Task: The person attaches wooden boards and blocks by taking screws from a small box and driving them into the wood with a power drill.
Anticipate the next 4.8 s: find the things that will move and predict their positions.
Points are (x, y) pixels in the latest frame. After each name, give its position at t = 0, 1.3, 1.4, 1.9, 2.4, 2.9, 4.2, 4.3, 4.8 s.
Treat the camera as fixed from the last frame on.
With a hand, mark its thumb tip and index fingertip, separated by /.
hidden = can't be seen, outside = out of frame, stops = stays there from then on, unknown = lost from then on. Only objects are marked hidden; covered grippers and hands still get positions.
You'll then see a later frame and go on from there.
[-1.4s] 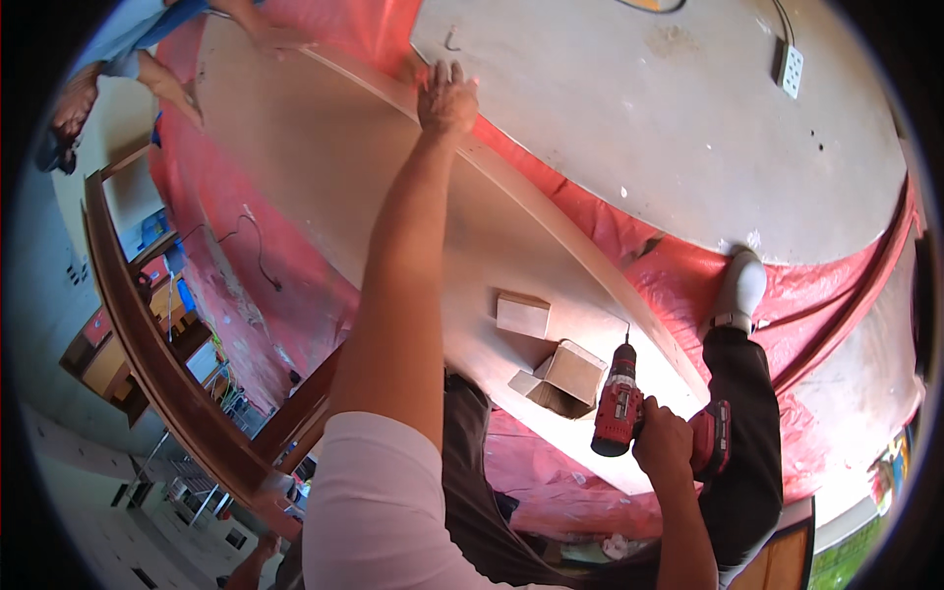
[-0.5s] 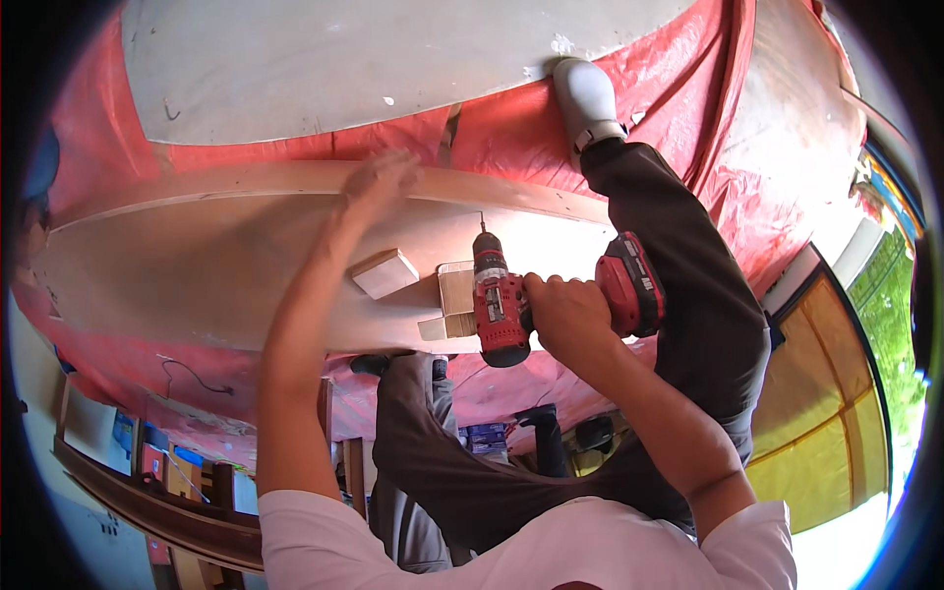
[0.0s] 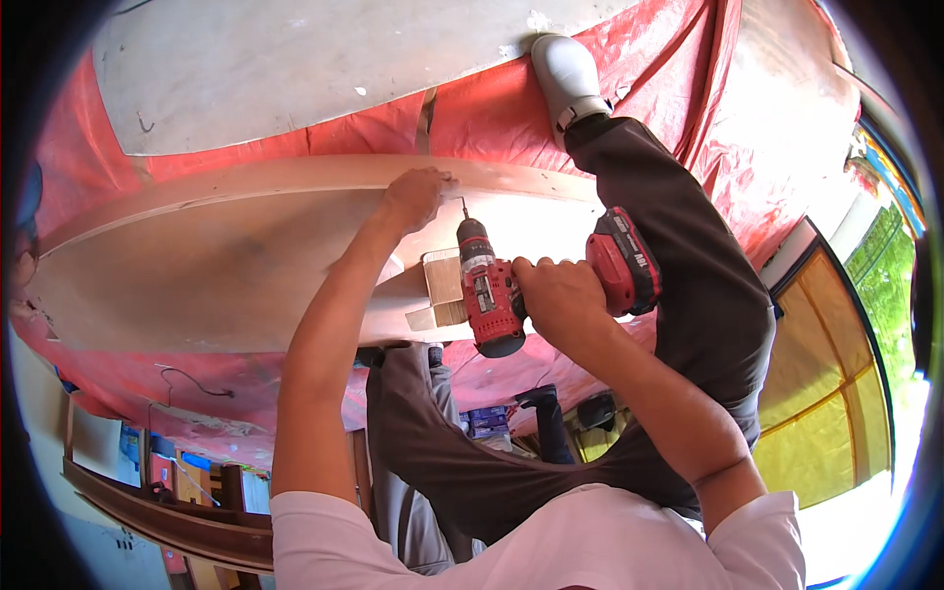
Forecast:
left hand: (440, 198)/(451, 184) (438, 195)/(458, 182) (439, 195)/(458, 183) (444, 197)/(457, 187) (442, 199)/(455, 187) (479, 236)/(482, 233) (481, 228)/(481, 232) (481, 226)/(480, 230) (458, 260)/(477, 253)

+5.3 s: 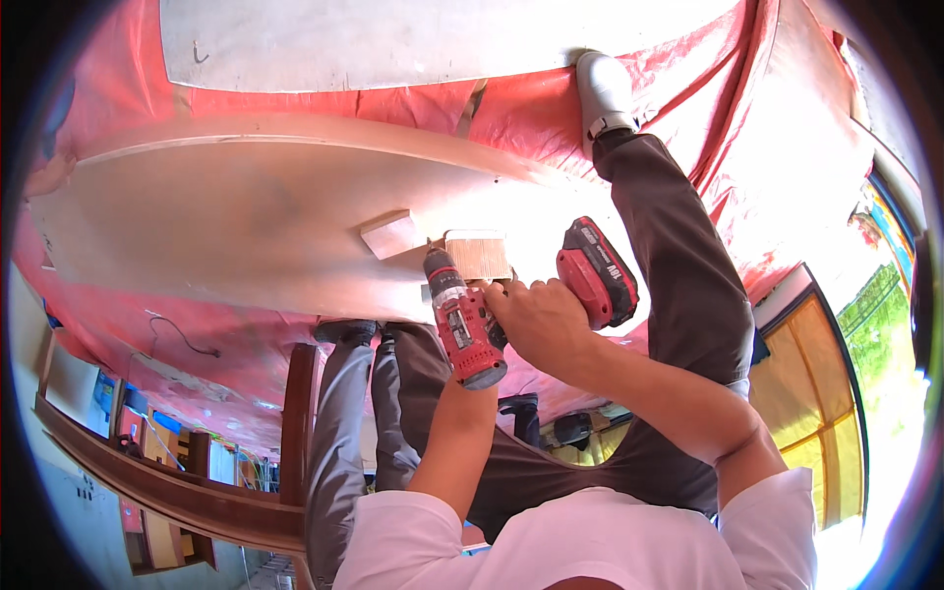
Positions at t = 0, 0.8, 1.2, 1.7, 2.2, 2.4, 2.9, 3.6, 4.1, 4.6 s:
red cordless drill: (472, 322) (480, 307) (478, 312) (458, 318) (447, 308) (467, 315) (463, 314) (370, 255) stops
small dark screw: hidden hidden hidden hidden (371, 224) (394, 226) (395, 227) (342, 162) (354, 158) (355, 158)
left hand: (492, 300)/(501, 292) (463, 296)/(459, 292) (390, 273)/(391, 267) (348, 226)/(350, 215) (356, 224)/(359, 218) (378, 218)/(394, 219) (384, 221)/(399, 221) (338, 164)/(357, 167) (350, 158)/(365, 164) (348, 159)/(365, 164)
right hand: (510, 315)/(506, 301) (523, 298)/(514, 284) (520, 303)/(507, 288) (496, 308)/(482, 288) (491, 307)/(479, 284) (505, 311)/(496, 291) (498, 307)/(487, 284) (412, 265)/(407, 240) stops

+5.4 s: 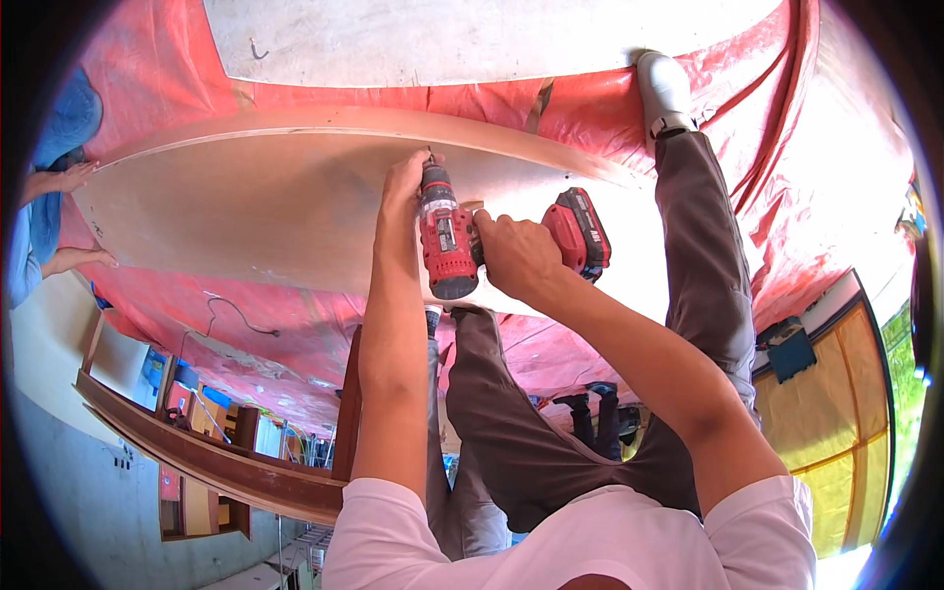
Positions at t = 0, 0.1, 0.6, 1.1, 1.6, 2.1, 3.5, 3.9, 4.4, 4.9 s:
red cordless drill: (453, 239) (453, 239) (452, 238) (448, 234) (442, 235) (434, 232) (452, 230) stops
left hand: (424, 151)/(439, 158) (424, 151)/(439, 158) (421, 149)/(430, 156) (417, 138)/(428, 132) (408, 143)/(418, 141) (406, 144)/(413, 135) (414, 139)/(427, 134) (412, 140)/(425, 136) stops

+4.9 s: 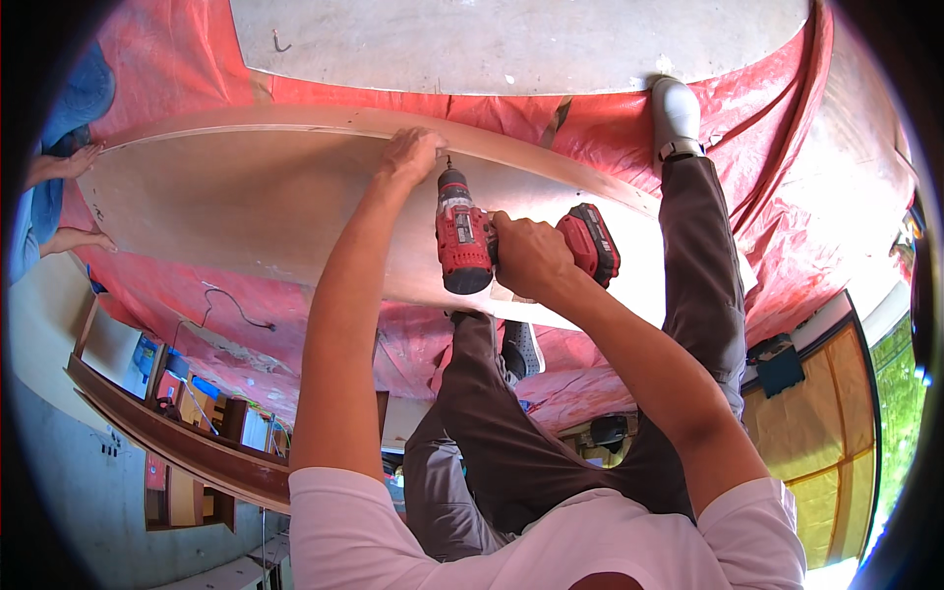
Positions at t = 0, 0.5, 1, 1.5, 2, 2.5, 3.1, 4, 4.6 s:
red cordless drill: (469, 236) (471, 232) (469, 226) (466, 219) (467, 221) (469, 224) (501, 274) (524, 183) (513, 234)
left hand: (434, 148)/(439, 146) (438, 148)/(439, 150) (443, 147)/(437, 152) (435, 148)/(438, 151) (435, 150)/(440, 149) (436, 151)/(443, 147) (434, 155)/(449, 145) (547, 287)/(545, 288) (530, 252)/(529, 252)
right hand: (509, 260)/(508, 235) (508, 254)/(508, 232) (497, 248)/(504, 225) (489, 251)/(501, 221) (494, 251)/(506, 222) (499, 249)/(504, 220) (531, 270)/(536, 264) (568, 210)/(562, 178) (558, 253)/(551, 223)

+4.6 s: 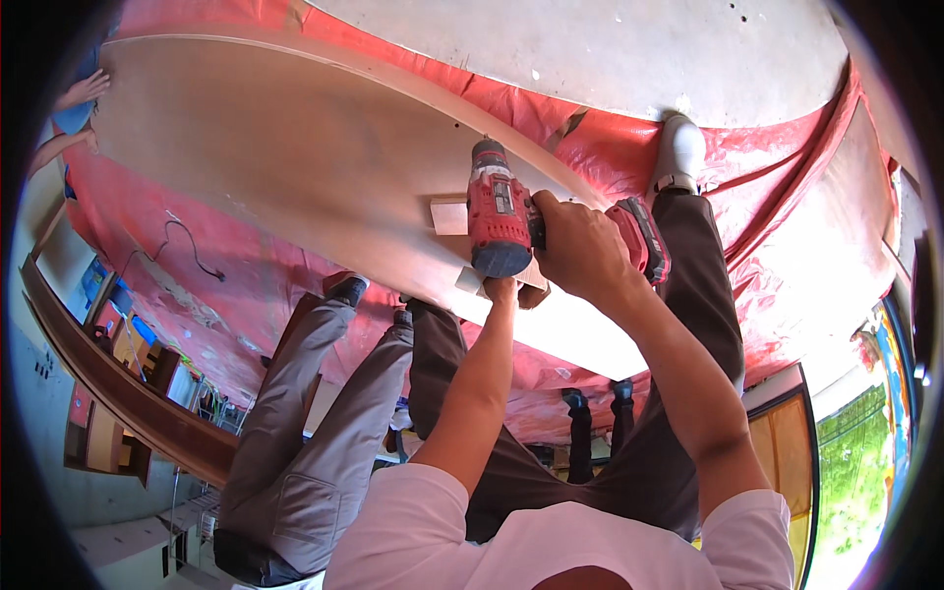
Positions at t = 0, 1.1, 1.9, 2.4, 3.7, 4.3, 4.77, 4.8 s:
red cordless drill: (504, 212) (485, 239) (470, 256) (476, 360) (888, 414) hidden hidden hidden
small dark screw: hidden (419, 198) (403, 163) (405, 263) hidden hidden hidden hidden
left hand: (502, 253)/(501, 254) (425, 206)/(435, 201) (400, 166)/(407, 164) (406, 262)/(416, 265) (856, 160)/(858, 162) unknown
right hand: (547, 243)/(545, 211) (529, 254)/(522, 232) (507, 269)/(500, 237) (502, 382)/(488, 350) (854, 462)/(884, 407) unknown

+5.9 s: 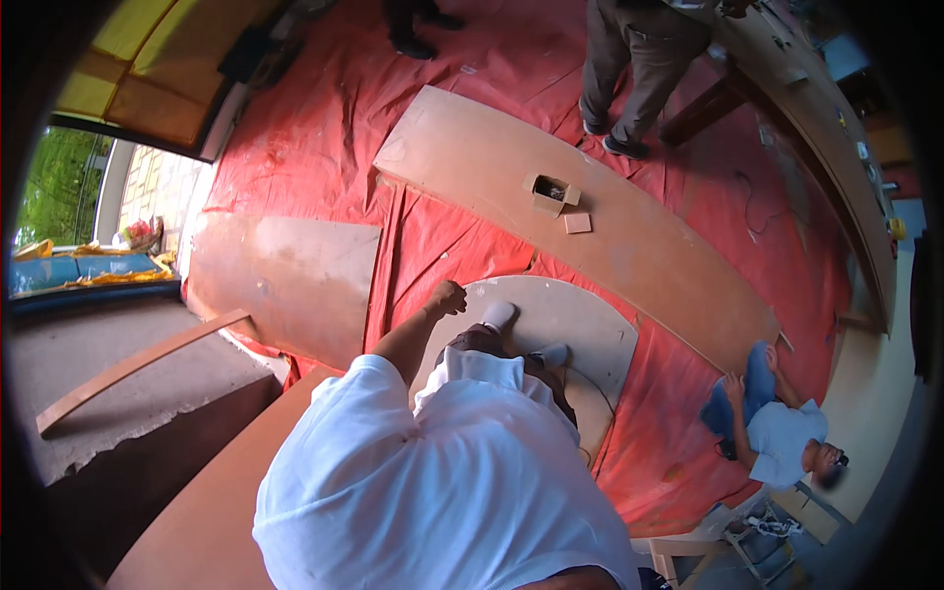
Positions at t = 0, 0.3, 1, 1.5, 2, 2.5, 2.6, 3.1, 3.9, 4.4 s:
left hand: (466, 297)/(466, 301) (457, 309)/(450, 312) (463, 315)/(459, 313) (450, 298)/(447, 299) (465, 285)/(461, 287) (451, 281)/(448, 286) (452, 284)/(450, 289) (450, 281)/(447, 285) (451, 292)/(448, 295) (450, 293)/(448, 296)
right hand: (583, 453)/(587, 450) (576, 457)/(579, 454) (568, 444)/(570, 443) (533, 452)/(534, 457) (523, 455)/(523, 460) (525, 453)/(526, 460) (526, 452)/(527, 459) (523, 450)/(525, 457) (528, 458)/(527, 464) (528, 458)/(527, 463)

